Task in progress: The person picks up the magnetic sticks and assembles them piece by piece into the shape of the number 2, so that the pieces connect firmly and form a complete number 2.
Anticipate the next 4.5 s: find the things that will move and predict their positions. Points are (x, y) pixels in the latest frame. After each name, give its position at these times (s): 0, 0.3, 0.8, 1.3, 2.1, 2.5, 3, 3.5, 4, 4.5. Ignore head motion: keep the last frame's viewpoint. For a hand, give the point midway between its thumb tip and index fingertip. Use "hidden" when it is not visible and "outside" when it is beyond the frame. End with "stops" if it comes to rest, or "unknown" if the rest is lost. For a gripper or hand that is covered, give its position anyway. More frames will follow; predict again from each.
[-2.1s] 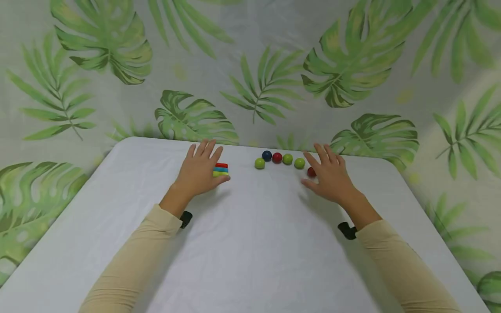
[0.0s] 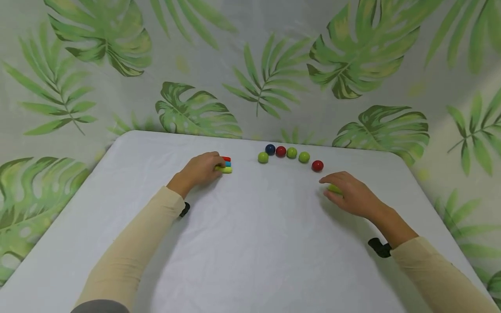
yellow magnetic stick: (225, 170) (225, 174) (239, 181) (245, 185) stops
left hand: (227, 171) (229, 174) (244, 182) (250, 185) stops
right hand: (325, 188) (323, 188) (321, 190) (316, 189) (298, 161) (285, 159) (266, 155) (265, 159) (261, 166) (263, 168)

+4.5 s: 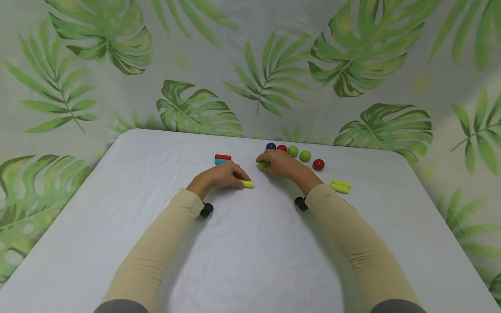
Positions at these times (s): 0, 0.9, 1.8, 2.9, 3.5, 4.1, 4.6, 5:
yellow magnetic stick: (246, 184) (247, 184) (246, 184) (255, 177) (259, 177) (270, 177) (275, 179) (276, 179)
green magnetic ball: (264, 164) (291, 180) stops
left hand: (250, 184) (251, 184) (250, 185) (259, 177) (263, 177) (275, 177) (279, 179) (281, 179)
right hand: (264, 166) (293, 181) stops

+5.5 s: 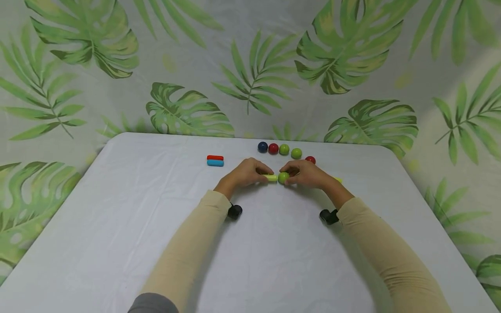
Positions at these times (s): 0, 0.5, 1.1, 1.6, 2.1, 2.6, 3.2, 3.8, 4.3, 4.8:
dark blue magnetic ball: (263, 147) (263, 147) (263, 147) (263, 147) (263, 147) (262, 147) (262, 150) (256, 150) (249, 156) (225, 178)
left hand: (274, 177) (275, 177) (275, 177) (273, 171) (263, 147) (265, 145) (265, 149) (261, 149) (254, 157) (230, 179)

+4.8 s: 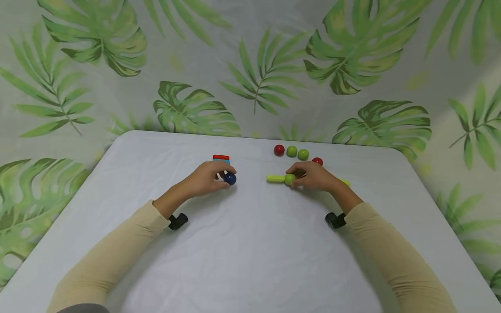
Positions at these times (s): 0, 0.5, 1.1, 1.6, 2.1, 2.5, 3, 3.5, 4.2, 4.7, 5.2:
dark blue magnetic ball: (230, 178) (229, 181) (233, 183) (244, 178) (249, 176) (249, 176) (251, 176) (256, 177) stops
left hand: (236, 179) (235, 181) (240, 183) (250, 179) (255, 175) (254, 176) (256, 176) (261, 177) stops

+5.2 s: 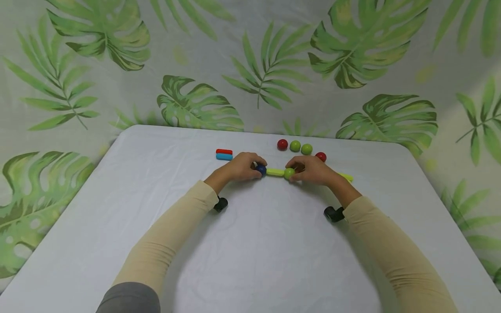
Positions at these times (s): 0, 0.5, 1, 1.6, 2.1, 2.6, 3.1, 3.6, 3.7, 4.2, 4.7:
yellow magnetic stick: (348, 177) (348, 177) (348, 177) (348, 177) (348, 177) (348, 177) (348, 177) (344, 176) (344, 176) (346, 175) (357, 171)
right hand: (291, 173) (291, 173) (291, 173) (291, 172) (316, 172) (360, 175) (348, 171) (341, 174) (341, 174) (343, 174) (350, 172)

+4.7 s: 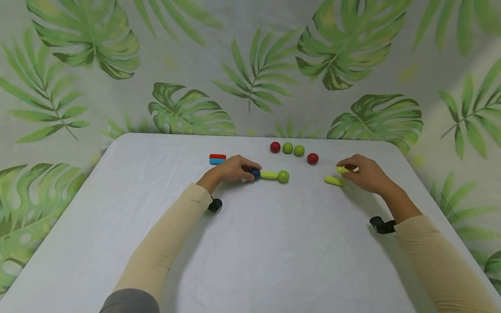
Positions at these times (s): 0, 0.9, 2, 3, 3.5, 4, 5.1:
yellow magnetic stick: (347, 170) (362, 206) (325, 206) (304, 197) (293, 191) (289, 189) (283, 185)
right hand: (341, 171) (358, 203) (323, 202) (301, 193) (292, 186) (290, 185) (286, 181)

